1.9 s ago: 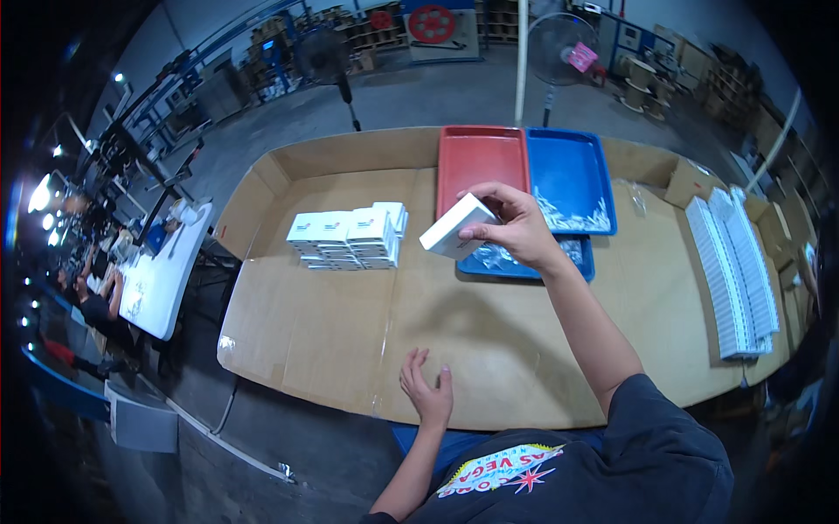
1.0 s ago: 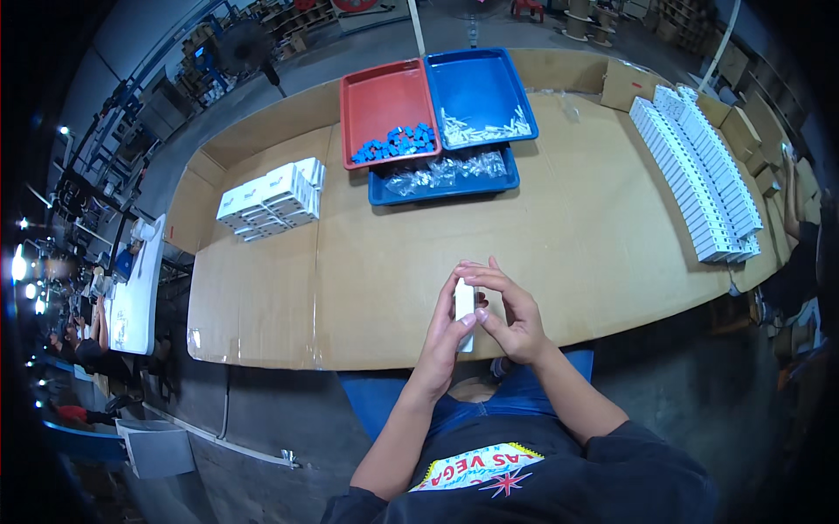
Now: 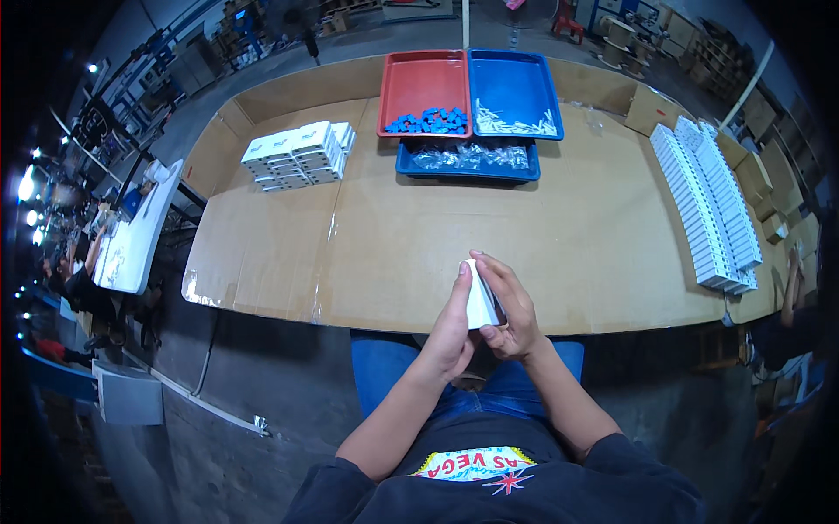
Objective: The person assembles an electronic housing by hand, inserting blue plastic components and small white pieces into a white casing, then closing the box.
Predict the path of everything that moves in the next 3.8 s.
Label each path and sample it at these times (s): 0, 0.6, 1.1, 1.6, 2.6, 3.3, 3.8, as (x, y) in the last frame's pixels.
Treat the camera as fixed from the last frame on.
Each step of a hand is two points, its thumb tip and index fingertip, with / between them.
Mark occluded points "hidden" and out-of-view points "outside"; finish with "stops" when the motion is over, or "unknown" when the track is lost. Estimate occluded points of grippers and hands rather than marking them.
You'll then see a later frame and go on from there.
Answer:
white plastic casing base: (476, 299) (471, 286) (462, 285) (455, 287) (438, 277) (440, 286) (445, 297)
white plastic casing lid: (490, 296) (481, 285) (470, 285) (466, 286) (446, 276) (450, 284) (452, 296)
left hand: (459, 265)/(491, 266) (462, 264)/(492, 278) (453, 273)/(479, 275) (448, 276)/(473, 279) (437, 283)/(430, 252) (450, 294)/(426, 253) (458, 303)/(433, 261)
right hand: (480, 329)/(479, 264) (471, 318)/(475, 258) (469, 311)/(466, 259) (468, 307)/(458, 263) (452, 309)/(451, 278) (469, 296)/(459, 272) (450, 309)/(450, 282)

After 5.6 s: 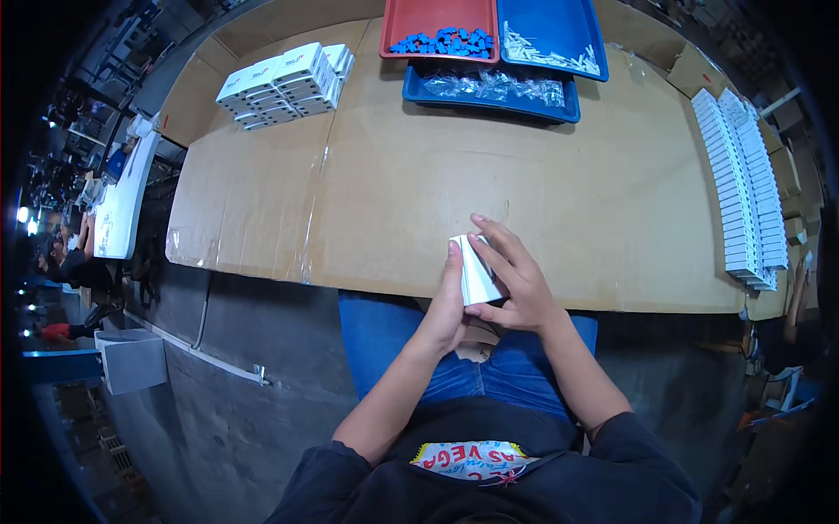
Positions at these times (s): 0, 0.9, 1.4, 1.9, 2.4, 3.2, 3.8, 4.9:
white plastic casing base: (468, 272) (433, 250) (437, 255) (438, 256) (457, 258) (456, 254) (454, 268) (458, 274)
white plastic casing lid: (481, 270) (448, 248) (450, 252) (450, 252) (471, 252) (466, 254) (468, 267) (468, 274)
left hand: (446, 242)/(483, 236) (429, 245)/(439, 221) (433, 247)/(447, 238) (432, 249)/(454, 246) (478, 284)/(444, 215) (447, 262)/(457, 217) (447, 277)/(450, 218) (489, 295)/(450, 230)
right hand: (468, 305)/(473, 234) (466, 281)/(463, 233) (462, 282)/(461, 246) (465, 280)/(462, 250) (478, 256)/(462, 245) (461, 292)/(471, 250) (495, 268)/(488, 234) (466, 273)/(459, 248)

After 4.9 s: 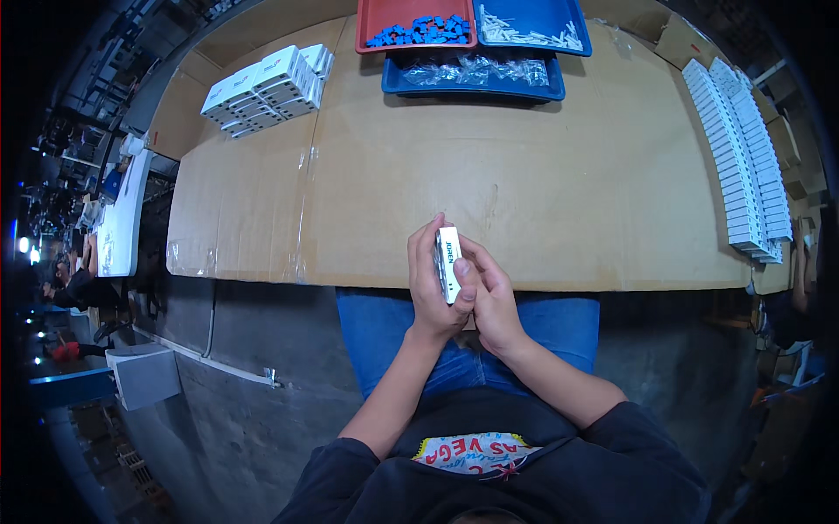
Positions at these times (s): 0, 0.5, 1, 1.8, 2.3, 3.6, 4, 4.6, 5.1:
white plastic casing base: (447, 263) (441, 271) (427, 256) (494, 250) (440, 245) (457, 267) (436, 249) (436, 269) (450, 290)
white plastic casing lid: (458, 262) (454, 267) (439, 249) (506, 246) (454, 244) (467, 264) (445, 249) (448, 266) (463, 295)
left hand: (478, 282)/(436, 219) (438, 292)/(434, 234) (405, 248)/(427, 207) (465, 259)/(479, 225) (427, 235)/(451, 218) (485, 301)/(427, 213) (416, 253)/(431, 211) (414, 267)/(427, 219) (425, 331)/(429, 236)
right hand: (455, 261)/(448, 236) (454, 274)/(444, 243) (452, 292)/(459, 224) (521, 292)/(498, 219) (473, 282)/(464, 237) (471, 270)/(464, 237) (441, 286)/(454, 238) (454, 289)/(457, 248) (487, 261)/(457, 258)

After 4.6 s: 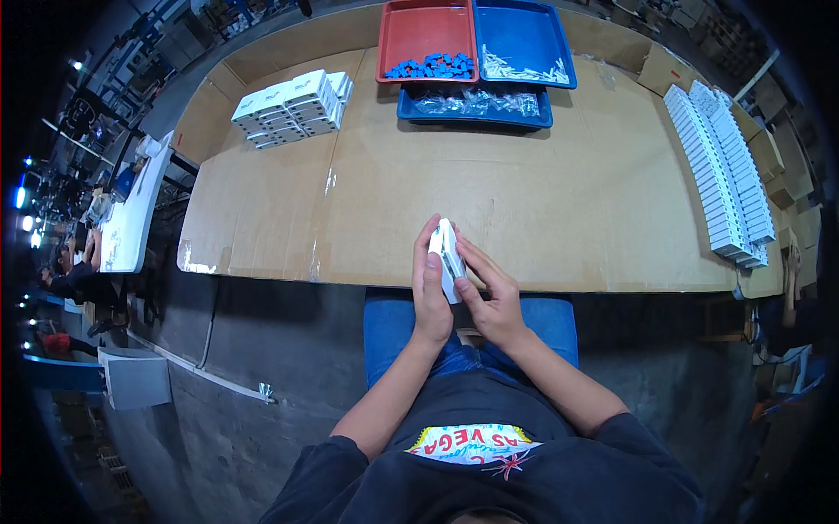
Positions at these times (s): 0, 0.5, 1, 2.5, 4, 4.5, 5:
white plastic casing base: (442, 261) (454, 278) (463, 251) (467, 241) (442, 229) (434, 230) (459, 237)
white plastic casing lid: (452, 258) (465, 283) (472, 249) (477, 239) (453, 227) (445, 228) (468, 236)
left hand: (424, 254)/(435, 220) (435, 298)/(438, 229) (478, 272)/(443, 204) (447, 214)/(480, 217) (437, 223)/(457, 223) (432, 221)/(432, 206) (454, 223)/(444, 199)
right hand: (457, 278)/(460, 244) (486, 258)/(459, 257) (467, 250)/(466, 220) (461, 273)/(471, 205) (466, 247)/(465, 221) (469, 240)/(452, 224) (467, 249)/(469, 219)

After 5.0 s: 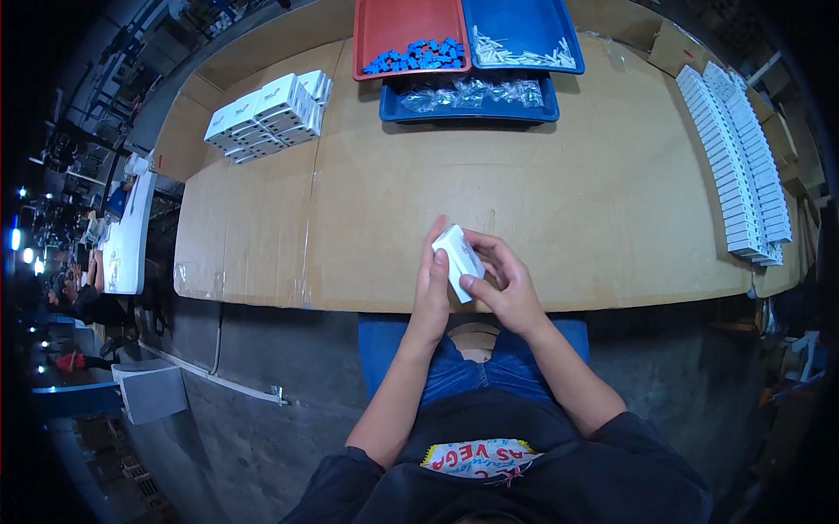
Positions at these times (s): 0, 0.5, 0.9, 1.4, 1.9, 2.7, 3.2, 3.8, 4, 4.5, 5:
white plastic casing base: (454, 263) (436, 257) (428, 265) (464, 270) (450, 268) (436, 260) (468, 303) (435, 259) (430, 255) (437, 213) (439, 221)
white plastic casing lid: (464, 262) (447, 254) (439, 263) (476, 267) (460, 263) (449, 260) (477, 303) (509, 232) (511, 259) (502, 216) (499, 221)
left hand: (447, 254)/(436, 217) (427, 261)/(436, 214) (421, 275)/(428, 219) (476, 304)/(447, 221) (460, 285)/(443, 232) (432, 273)/(423, 225) (440, 271)/(486, 272) (404, 251)/(428, 223) (410, 258)/(404, 229) (457, 265)/(450, 236) (453, 261)/(439, 236)
right hand: (463, 277)/(465, 240) (452, 289)/(457, 247) (473, 265)/(461, 239) (484, 251)/(463, 250) (457, 273)/(453, 251) (459, 279)/(462, 240) (470, 336)/(462, 273) (518, 234)/(532, 216) (516, 267)/(522, 253) (511, 241)/(510, 226) (516, 228)/(513, 224)

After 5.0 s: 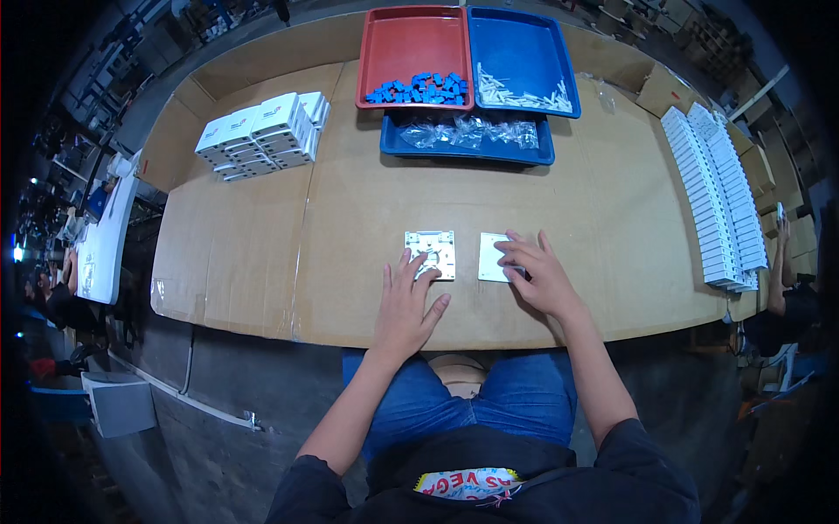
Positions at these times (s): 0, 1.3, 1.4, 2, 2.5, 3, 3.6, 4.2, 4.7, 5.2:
small clear plastic bag: hidden (475, 220) (489, 222) (461, 239) (481, 221) (457, 215) (444, 226) (443, 231) (444, 246) (448, 242)
left hand: (449, 299)/(435, 274) (460, 207)/(465, 213) (460, 206)/(472, 223) (431, 228)/(457, 229) (460, 234)/(463, 228) (452, 236)/(445, 232) (466, 249)/(459, 241) (440, 252)/(444, 245) (436, 238)/(441, 235) (454, 248)/(430, 226)
right hand: (510, 268)/(507, 264) (498, 224)/(502, 187) (510, 223)/(514, 187) (489, 216)/(470, 223) (512, 204)/(492, 208) (466, 237)/(468, 226) (469, 236)/(462, 226) (475, 239)/(472, 226) (463, 253)/(460, 230) (475, 241)/(469, 235)

